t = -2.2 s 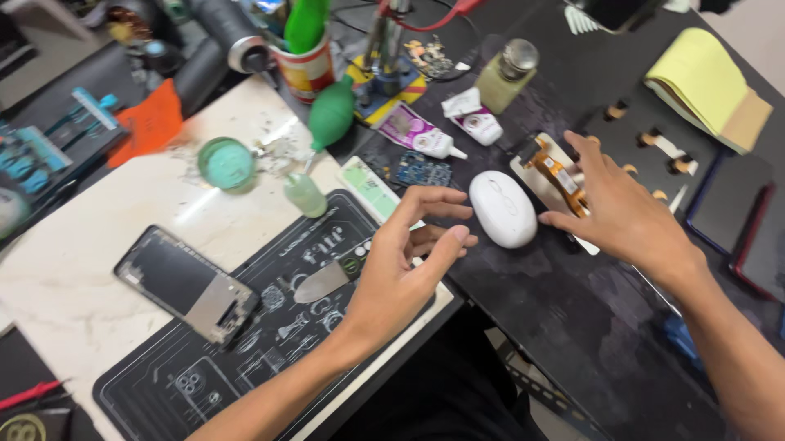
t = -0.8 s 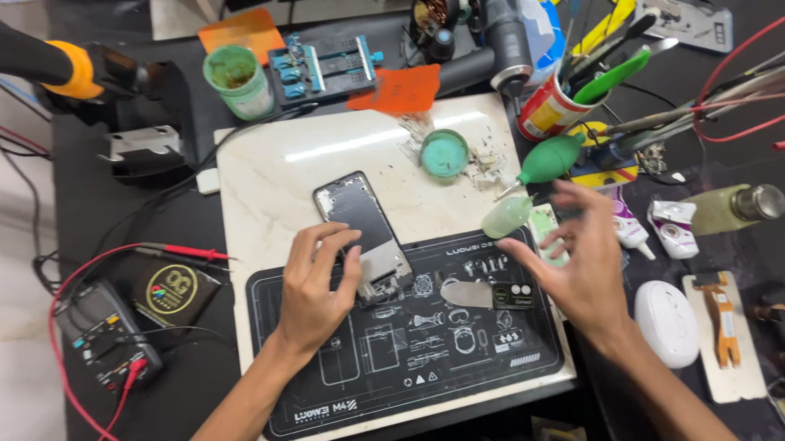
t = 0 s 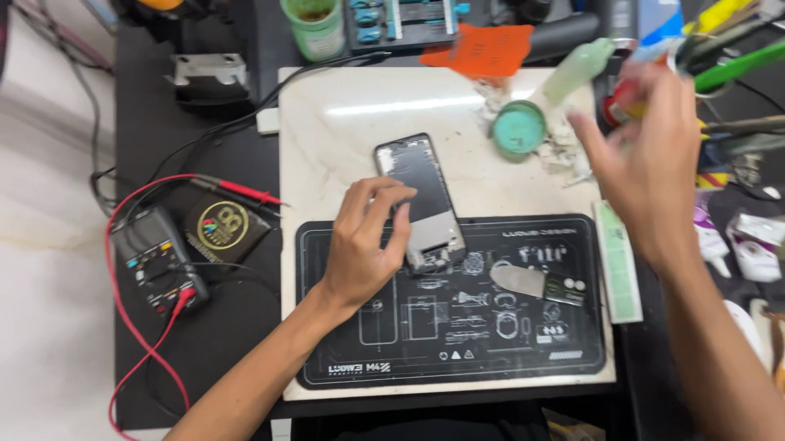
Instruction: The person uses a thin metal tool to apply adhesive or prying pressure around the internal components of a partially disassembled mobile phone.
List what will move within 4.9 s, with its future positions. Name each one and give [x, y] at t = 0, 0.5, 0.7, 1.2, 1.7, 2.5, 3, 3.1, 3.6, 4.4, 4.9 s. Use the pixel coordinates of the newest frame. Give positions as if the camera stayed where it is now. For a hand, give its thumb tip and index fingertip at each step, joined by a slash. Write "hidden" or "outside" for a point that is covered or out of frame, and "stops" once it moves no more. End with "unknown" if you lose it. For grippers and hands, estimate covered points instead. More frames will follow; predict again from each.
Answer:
disassembled phone frame: [421, 203] [422, 204] [433, 207] [433, 218] [440, 229] stops
bright green plastic scoop: [738, 67] [738, 67] [738, 67] [738, 67] [742, 69] outside outside outside [723, 70] stops
left hand: [403, 210]/[408, 194] [389, 200]/[394, 179] [387, 197]/[378, 167] [436, 243]/[437, 173] [448, 246]/[450, 192] [450, 248]/[446, 189] [451, 248]/[446, 190] [451, 247]/[445, 190] [450, 248]/[444, 189] [444, 249]/[442, 187] [449, 256]/[444, 192]
right hand: [576, 125]/[628, 85] [408, 280]/[451, 202] [426, 274]/[465, 204] [475, 323]/[470, 255] outside outside outside outside outside outside [671, 210]/[663, 212]

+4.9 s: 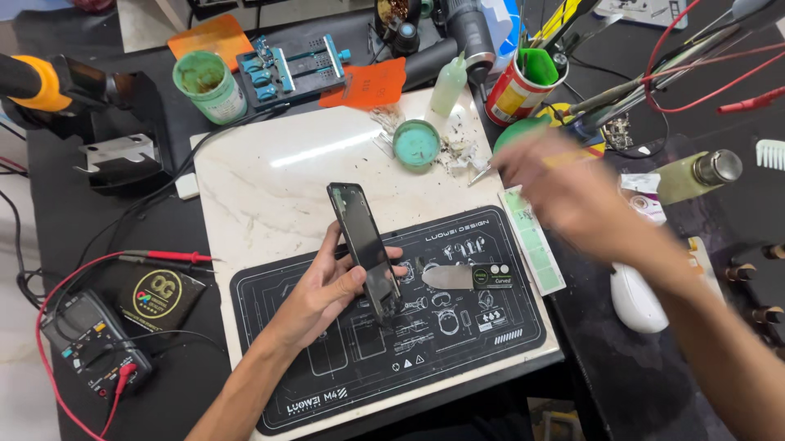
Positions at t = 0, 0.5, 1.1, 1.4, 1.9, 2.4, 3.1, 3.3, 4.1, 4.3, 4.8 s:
disassembled phone frame: [365, 251] [364, 250] [365, 250] [362, 252] [358, 253] [358, 258] [362, 271] [368, 278] [373, 270] stops
thin metal scalpel tool: hidden hidden hidden [667, 32] [506, 245] [486, 311] [493, 308] [501, 296] [432, 265] [426, 264] [450, 229]
flat metal pry card with black label: [467, 277] [471, 290] [590, 18] hidden hidden hidden hidden hidden hidden hidden hidden
left hand: [362, 266]/[355, 213] [362, 267]/[355, 212] [362, 268]/[355, 214] [360, 274]/[351, 217] [369, 289]/[333, 204] [372, 295]/[325, 202] [362, 319]/[368, 233] [368, 329]/[380, 242] [388, 316]/[332, 206] stops
right hand: [514, 180]/[511, 182] [503, 286]/[509, 262] [606, 17]/[623, 5] [606, 9]/[612, 7] [466, 224]/[453, 244] [458, 297]/[449, 276] [472, 296]/[461, 283] [463, 288]/[459, 275] [403, 258]/[407, 252] [401, 261]/[405, 253] [429, 216]/[438, 211]

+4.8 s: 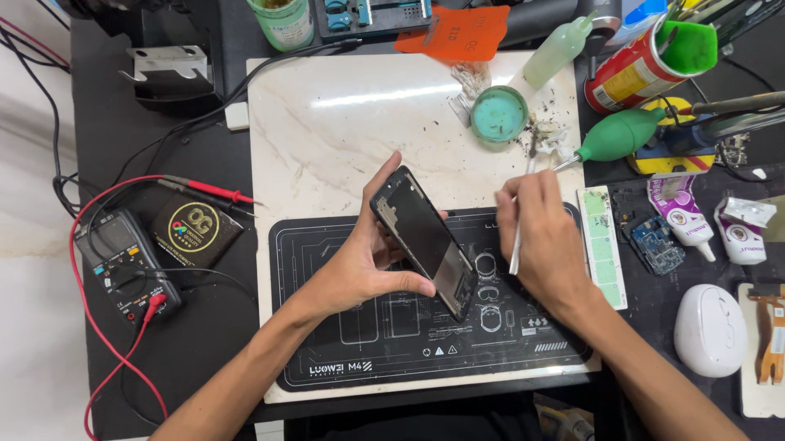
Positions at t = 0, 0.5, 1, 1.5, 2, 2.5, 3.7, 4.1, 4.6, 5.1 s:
disassembled phone frame: [424, 243] [424, 238] [432, 246] [410, 247] [401, 263] [405, 266] [406, 262] stops
thin metal scalpel tool: [521, 214] [555, 216] [500, 297] [539, 264] [574, 159] [479, 250] [541, 334] [528, 340] [522, 340] [523, 346]
crumpled white tissue: [548, 140] [548, 140] [548, 140] [548, 140] [539, 153] [437, 227] [534, 148] stops
left hand: [432, 292]/[395, 157] [430, 285]/[394, 153] [437, 304]/[405, 162] [403, 260]/[419, 243] [394, 274]/[412, 262] [401, 278]/[414, 261] [396, 274]/[417, 257] stops
right hand: [501, 195]/[512, 191] [519, 196]/[540, 201] [446, 330]/[488, 285] [483, 304]/[510, 254] [559, 162]/[557, 154] [458, 241]/[443, 224] [503, 312]/[505, 298] [496, 324]/[499, 308] [495, 324]/[497, 308] [499, 332]/[496, 318]

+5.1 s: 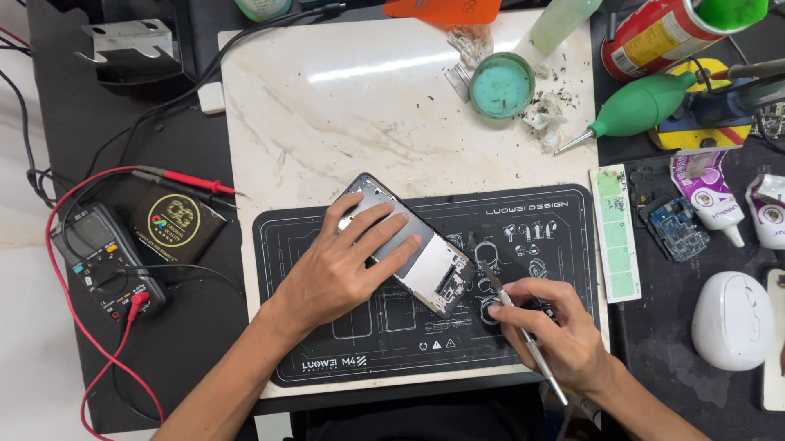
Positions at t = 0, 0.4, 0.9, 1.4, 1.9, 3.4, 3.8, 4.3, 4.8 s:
thin metal scalpel tool: [525, 337] [524, 326] [529, 328] [525, 324] [539, 326] [526, 323] [538, 323] [532, 322] [527, 319]
right hand: [500, 320]/[496, 308] [494, 309]/[506, 293] [497, 307]/[510, 299] [495, 311]/[498, 293] [498, 309]/[502, 291] [489, 304]/[496, 293] [493, 305]/[497, 291] [489, 301]/[492, 288] [486, 297]/[489, 282]

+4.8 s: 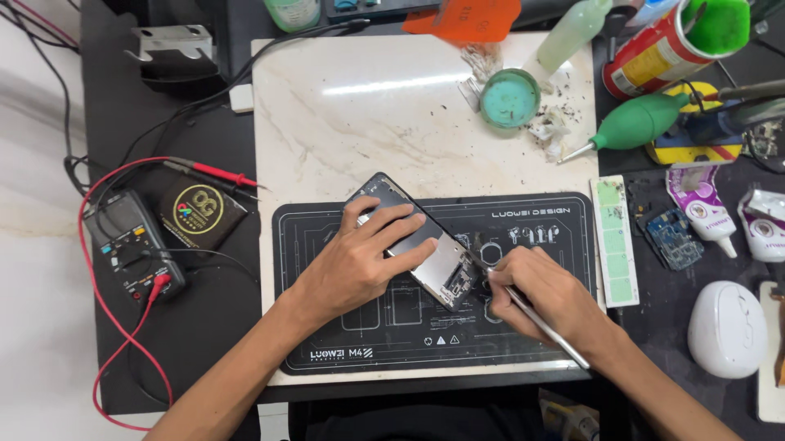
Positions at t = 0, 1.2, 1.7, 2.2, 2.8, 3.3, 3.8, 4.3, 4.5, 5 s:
thin metal scalpel tool: [531, 314] [524, 308] [514, 306] [503, 298] [547, 305] [536, 326] stops
right hand: [493, 294]/[496, 277] [482, 283]/[488, 270] [477, 284]/[481, 268] [471, 280]/[475, 267] [509, 281]/[512, 266] [495, 297]/[506, 286] [496, 298]/[508, 288] [491, 298]/[498, 282] stops

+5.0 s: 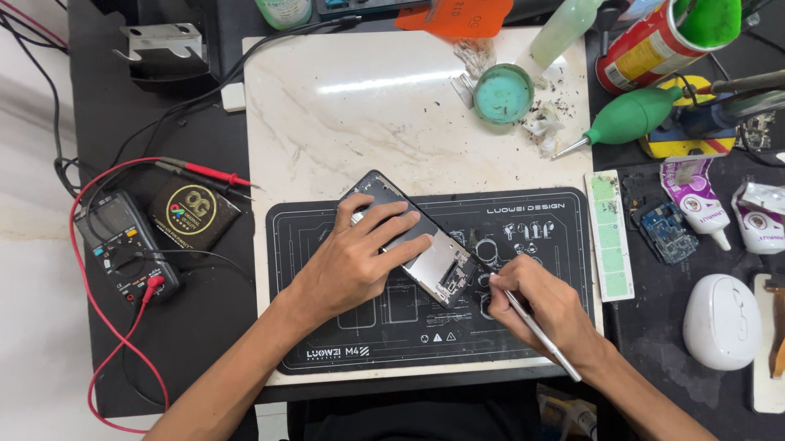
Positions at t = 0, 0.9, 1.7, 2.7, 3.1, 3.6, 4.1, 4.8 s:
thin metal scalpel tool: [531, 322] [519, 313] [520, 309] [527, 303] [525, 310] [515, 307] stops
right hand: [490, 294]/[497, 280] [484, 291]/[494, 278] [484, 290]/[485, 274] [482, 280]/[487, 269] [483, 285]/[491, 272] [478, 286]/[481, 272] [477, 284]/[479, 269] [472, 277]/[477, 262]

